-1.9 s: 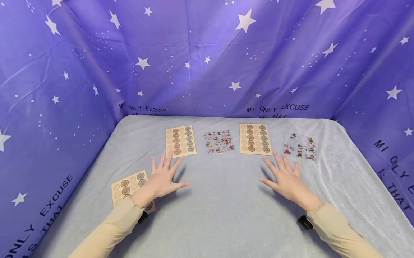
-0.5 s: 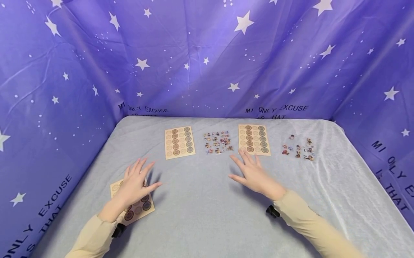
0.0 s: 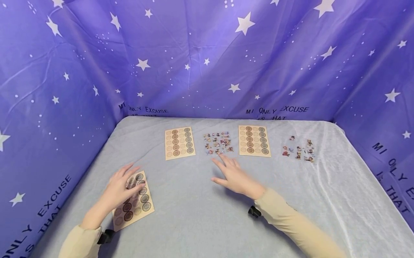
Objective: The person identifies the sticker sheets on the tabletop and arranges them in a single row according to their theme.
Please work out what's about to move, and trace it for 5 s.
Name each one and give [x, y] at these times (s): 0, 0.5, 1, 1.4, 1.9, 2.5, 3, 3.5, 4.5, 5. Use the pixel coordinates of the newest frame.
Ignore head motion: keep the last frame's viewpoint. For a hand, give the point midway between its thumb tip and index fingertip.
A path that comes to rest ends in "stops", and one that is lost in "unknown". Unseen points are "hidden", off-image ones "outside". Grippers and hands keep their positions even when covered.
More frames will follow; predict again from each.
tan sheet of round stickers: [133, 200] [133, 200] [133, 200] [133, 200] [133, 200] [132, 200] [132, 200] [136, 193] [146, 178] [146, 176]
left hand: [143, 177] [125, 178] [114, 183] [111, 188] [110, 191] [111, 193] [112, 193] [121, 184] [137, 167] [135, 167]
right hand: [214, 169] [192, 172] [172, 178] [162, 186] [155, 190] [151, 194] [151, 194] [154, 191] [162, 179] [162, 177]

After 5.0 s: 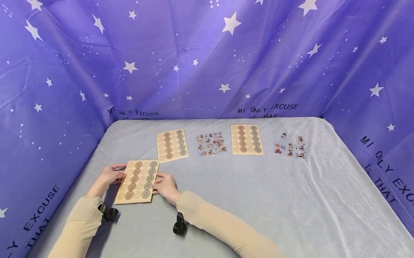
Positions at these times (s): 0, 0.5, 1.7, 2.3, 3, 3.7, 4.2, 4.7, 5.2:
left hand: [127, 172] [127, 171] [126, 163] [143, 151] [154, 144] [158, 143] [160, 144] stops
right hand: [155, 181] [154, 180] [157, 177] [175, 161] [188, 147] [189, 143] [188, 144] [187, 144] [191, 145]

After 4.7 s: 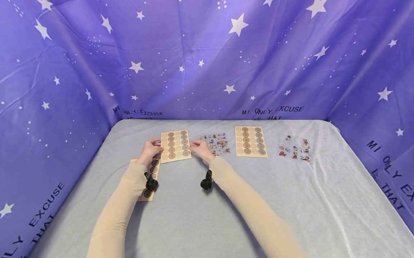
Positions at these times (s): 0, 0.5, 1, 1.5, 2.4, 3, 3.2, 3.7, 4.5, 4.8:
tan sheet of round stickers: [175, 146] [177, 146] [177, 149] [178, 155] [177, 167] [177, 172] [176, 174] [176, 176] stops
left hand: [163, 145] [165, 145] [166, 148] [166, 153] [164, 164] [163, 171] [163, 172] [164, 174] stops
right hand: [191, 145] [195, 145] [195, 149] [196, 157] [196, 170] [196, 175] [197, 176] [196, 178] stops

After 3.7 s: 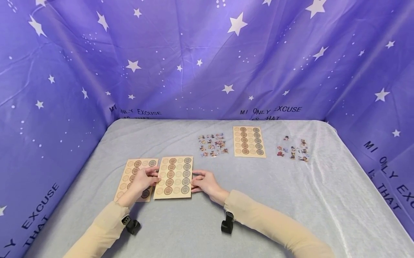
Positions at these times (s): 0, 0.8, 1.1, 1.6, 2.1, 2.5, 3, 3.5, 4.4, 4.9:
left hand: [162, 175] [162, 177] [162, 177] [161, 172] [173, 164] [186, 159] [200, 155] [215, 152] [234, 144] [239, 142]
right hand: [194, 179] [194, 180] [195, 181] [195, 181] [204, 177] [216, 171] [238, 164] [254, 156] [265, 143] [266, 139]

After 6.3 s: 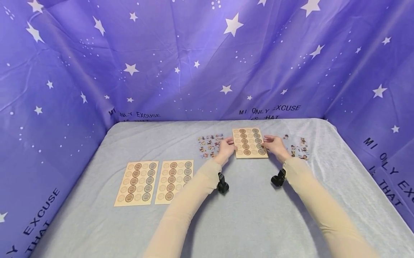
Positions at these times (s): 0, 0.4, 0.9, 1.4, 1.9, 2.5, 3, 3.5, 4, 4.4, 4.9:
tan sheet of round stickers: [250, 143] [248, 145] [247, 148] [244, 153] [240, 160] [234, 169] [226, 174] [219, 178] [214, 180] stops
left hand: [239, 143] [238, 145] [236, 148] [232, 153] [228, 160] [220, 169] [212, 174] [205, 178] [201, 181] stops
right hand: [265, 140] [267, 143] [266, 148] [264, 152] [261, 160] [256, 170] [247, 175] [240, 179] [235, 180] stops

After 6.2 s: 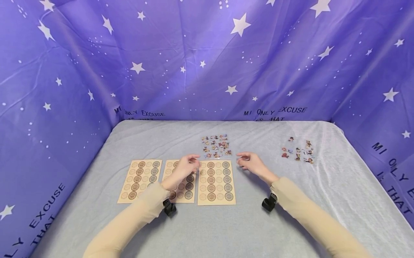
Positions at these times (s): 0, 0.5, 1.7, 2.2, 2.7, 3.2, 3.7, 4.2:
left hand: [202, 161] [205, 152] [203, 143] [203, 144] [203, 145] [206, 143] [208, 139] [211, 140]
right hand: [241, 159] [237, 150] [236, 142] [234, 142] [233, 143] [234, 142] [237, 139] [241, 141]

